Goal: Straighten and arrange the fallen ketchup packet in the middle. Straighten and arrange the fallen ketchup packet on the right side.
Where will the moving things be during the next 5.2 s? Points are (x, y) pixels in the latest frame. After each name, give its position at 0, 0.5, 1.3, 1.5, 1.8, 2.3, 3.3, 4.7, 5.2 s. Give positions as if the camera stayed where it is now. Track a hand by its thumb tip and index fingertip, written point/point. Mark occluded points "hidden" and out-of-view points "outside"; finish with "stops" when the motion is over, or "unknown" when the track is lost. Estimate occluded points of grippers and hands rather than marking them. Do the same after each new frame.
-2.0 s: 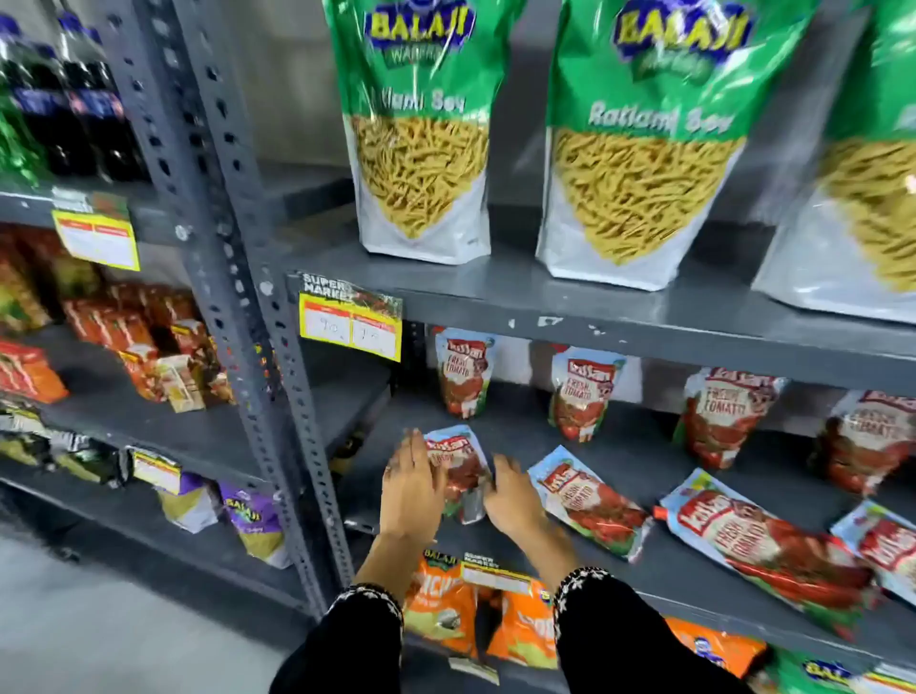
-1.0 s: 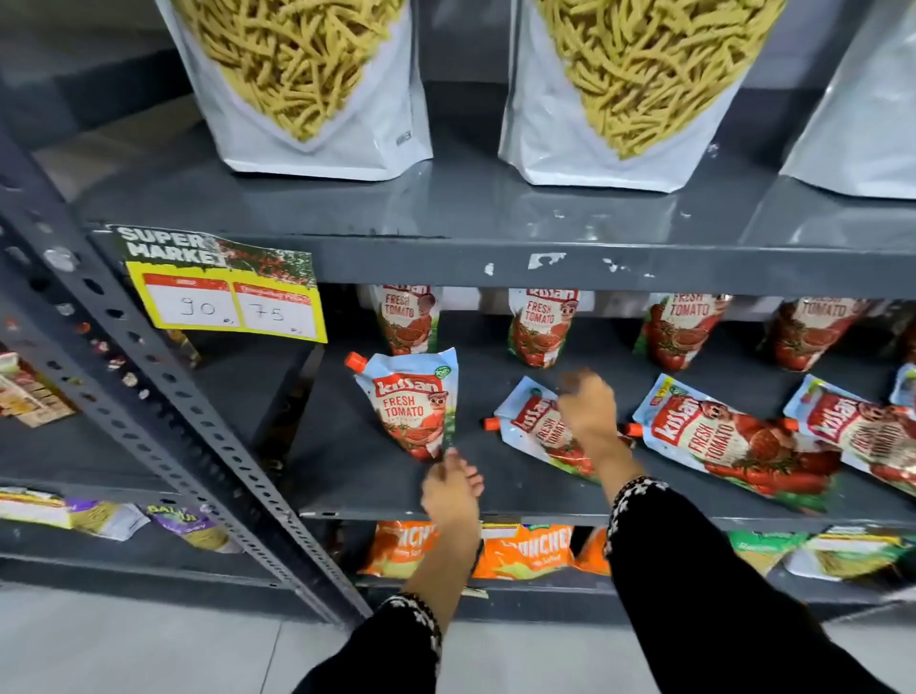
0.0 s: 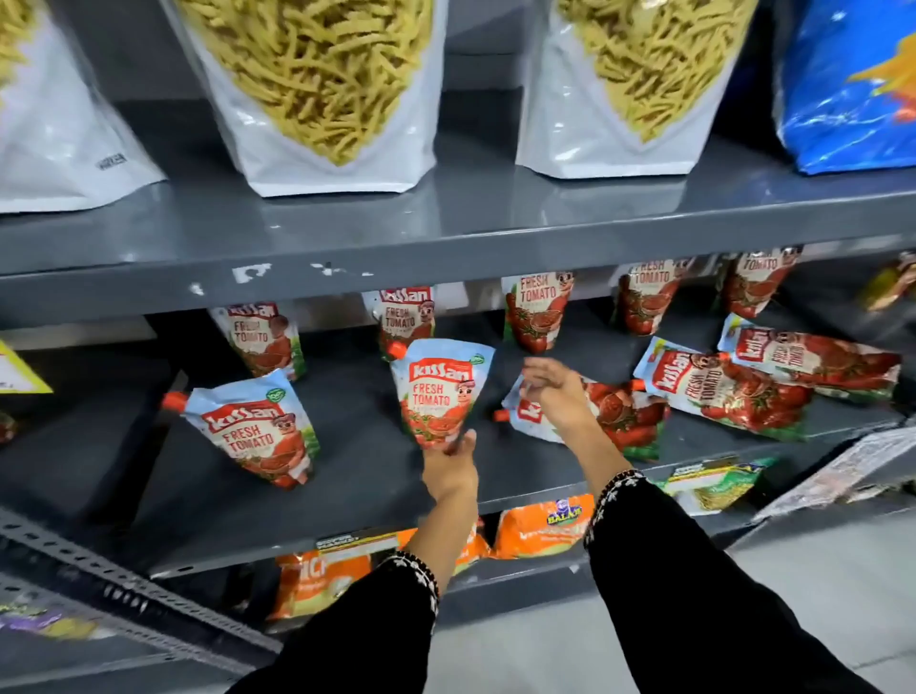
large Kissan ketchup pouch: (598, 414) (578, 409) (596, 355) (604, 356) stops
large Kissan ketchup pouch: (724, 391) (724, 391) (724, 391) (724, 391) (727, 390) (728, 344) (732, 336) (732, 336) (723, 335)
large Kissan ketchup pouch: (811, 359) (811, 359) (811, 359) (811, 359) (811, 359) (811, 359) (846, 316) (842, 318) (852, 320)
left hand: (472, 433)/(464, 447) (551, 420)/(537, 428) (615, 392)/(618, 412) (685, 389)/(675, 408) (687, 403)/(673, 403) (686, 348)/(683, 348) (810, 340)/(807, 331) (814, 327)/(793, 348) (717, 366)/(713, 389)
right hand: (527, 402)/(524, 371) (631, 392)/(639, 395) (708, 349)/(692, 338) (754, 358)/(751, 361) (762, 380)/(771, 387) (751, 376)/(740, 369) (863, 348)/(871, 329) (830, 374)/(835, 344) (762, 384)/(761, 386)

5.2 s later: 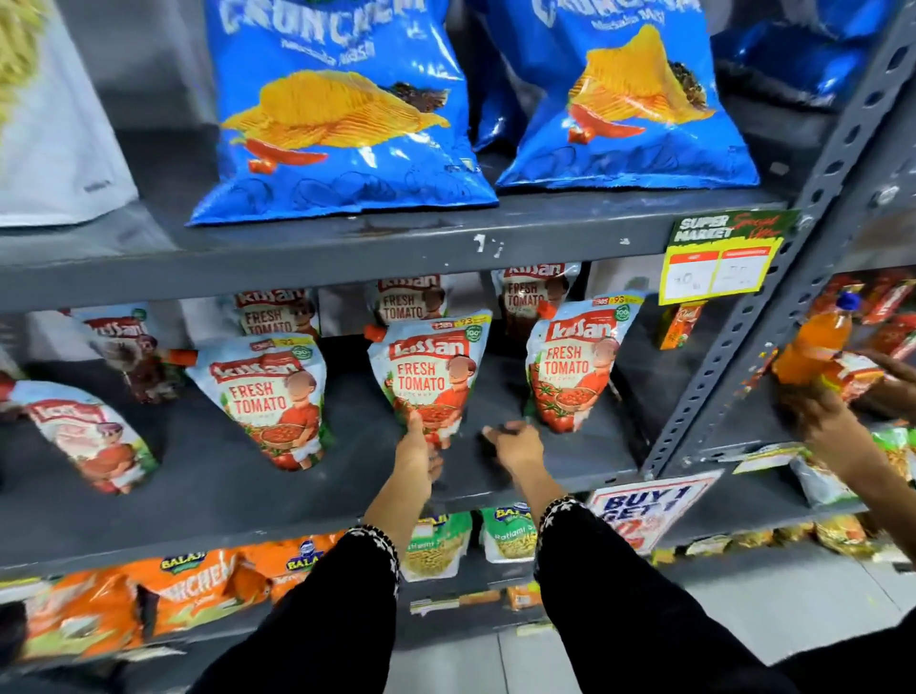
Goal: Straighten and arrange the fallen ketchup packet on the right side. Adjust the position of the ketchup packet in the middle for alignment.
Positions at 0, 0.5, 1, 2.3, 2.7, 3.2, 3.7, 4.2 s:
left hand: (418, 409)/(437, 433) (388, 382)/(397, 394) (372, 380)/(383, 391) (245, 423)/(265, 448) (225, 406)/(259, 415) (205, 407)/(239, 416) (210, 403)/(241, 410) (165, 430)/(194, 448)
right hand: (484, 429)/(502, 430) (444, 417)/(446, 399) (430, 416)/(435, 398) (341, 443)/(351, 434) (306, 410)/(299, 418) (291, 411)/(291, 416) (291, 408)/(296, 412) (285, 441)/(303, 457)

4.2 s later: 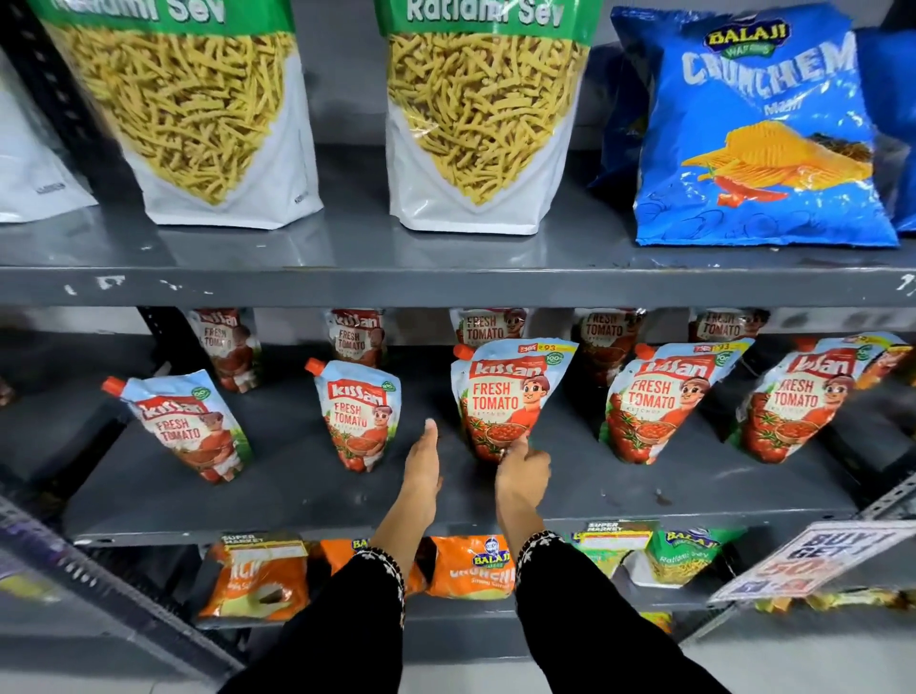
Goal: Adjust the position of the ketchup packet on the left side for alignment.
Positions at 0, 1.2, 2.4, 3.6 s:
small Kissan ketchup pouch: (186, 424) (186, 424) (206, 421) (184, 417)
small Kissan ketchup pouch: (358, 414) (339, 410) (349, 408) (349, 408)
left hand: (431, 417)/(429, 437) (291, 395)/(329, 410) (187, 453)/(222, 473) (107, 412)/(162, 417)
right hand: (525, 440)/(527, 457) (371, 413)/(355, 422) (297, 441)/(309, 454) (215, 421)/(197, 428)

